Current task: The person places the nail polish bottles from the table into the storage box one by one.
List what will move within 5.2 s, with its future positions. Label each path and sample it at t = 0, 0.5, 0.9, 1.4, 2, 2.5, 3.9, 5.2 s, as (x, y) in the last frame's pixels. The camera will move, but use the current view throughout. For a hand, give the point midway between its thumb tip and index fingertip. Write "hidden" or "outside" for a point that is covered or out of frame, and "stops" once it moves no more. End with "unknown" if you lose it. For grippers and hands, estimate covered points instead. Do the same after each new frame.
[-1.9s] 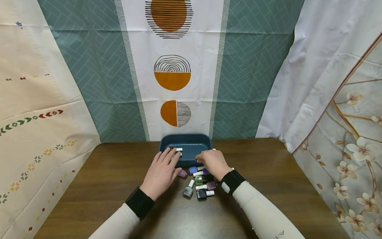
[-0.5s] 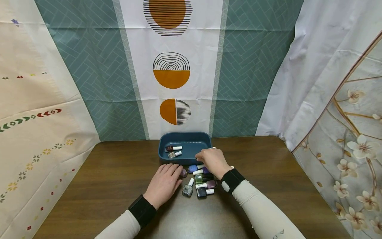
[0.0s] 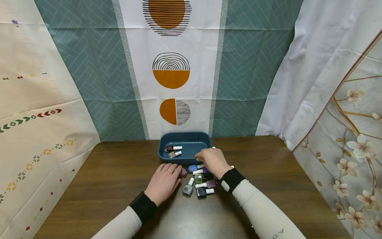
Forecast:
mauve nail polish bottle: (183, 173) (183, 173) (183, 172) (182, 172) (182, 174) (181, 174) (179, 153) (176, 146)
left hand: (179, 174) (178, 175) (179, 176) (176, 176) (174, 176) (174, 176) (172, 157) (169, 147)

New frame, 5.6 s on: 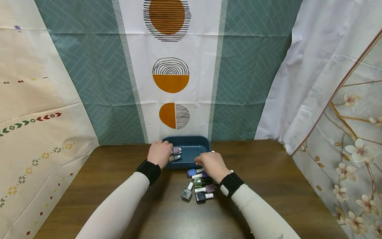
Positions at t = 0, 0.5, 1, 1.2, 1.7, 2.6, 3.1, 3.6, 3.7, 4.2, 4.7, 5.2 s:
left hand: (169, 151) (168, 153) (169, 153) (168, 153) (167, 153) (168, 153) (169, 150) (172, 148) (173, 148) (174, 151) (178, 158) (178, 166)

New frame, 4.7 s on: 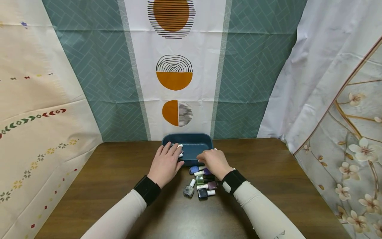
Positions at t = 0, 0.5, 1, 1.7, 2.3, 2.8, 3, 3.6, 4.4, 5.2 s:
gray glitter nail polish bottle: (190, 190) (190, 190) (190, 190) (190, 190) (192, 188) (192, 188) (193, 187) (193, 187) (189, 177) (182, 153)
left hand: (180, 156) (180, 164) (182, 178) (189, 188) (190, 189) (190, 191) (190, 191) (189, 189) (185, 181) (177, 155)

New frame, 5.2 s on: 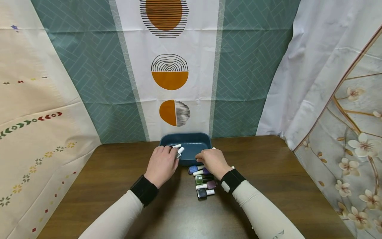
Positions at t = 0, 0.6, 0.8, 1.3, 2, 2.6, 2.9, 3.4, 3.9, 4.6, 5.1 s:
gray glitter nail polish bottle: (179, 153) (176, 146) (175, 145) (173, 146) (175, 146) (175, 147) (176, 147) (175, 146) (170, 147) stops
left hand: (175, 156) (171, 149) (170, 148) (168, 148) (169, 148) (169, 149) (169, 148) (169, 148) (172, 151) (174, 160) (172, 160)

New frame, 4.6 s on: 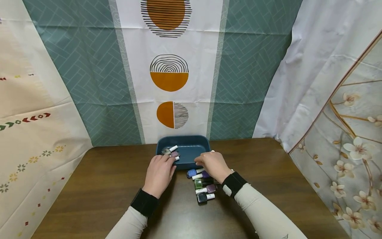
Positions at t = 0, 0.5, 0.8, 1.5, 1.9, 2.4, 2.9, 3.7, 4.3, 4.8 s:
right hand: (194, 163) (194, 164) (194, 164) (196, 163) (210, 164) (219, 165) (217, 163) (218, 166) (222, 164) (225, 161)

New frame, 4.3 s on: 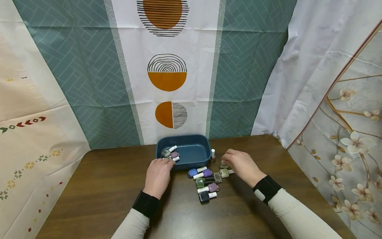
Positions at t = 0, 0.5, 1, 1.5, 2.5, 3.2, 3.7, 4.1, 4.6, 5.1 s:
clear gold glitter nail polish bottle: (224, 163) (225, 161) (222, 156) (208, 155) (196, 154) (191, 157) (191, 158) stops
right hand: (222, 163) (225, 159) (224, 155) (211, 153) (197, 151) (192, 155) (192, 156) (195, 159) stops

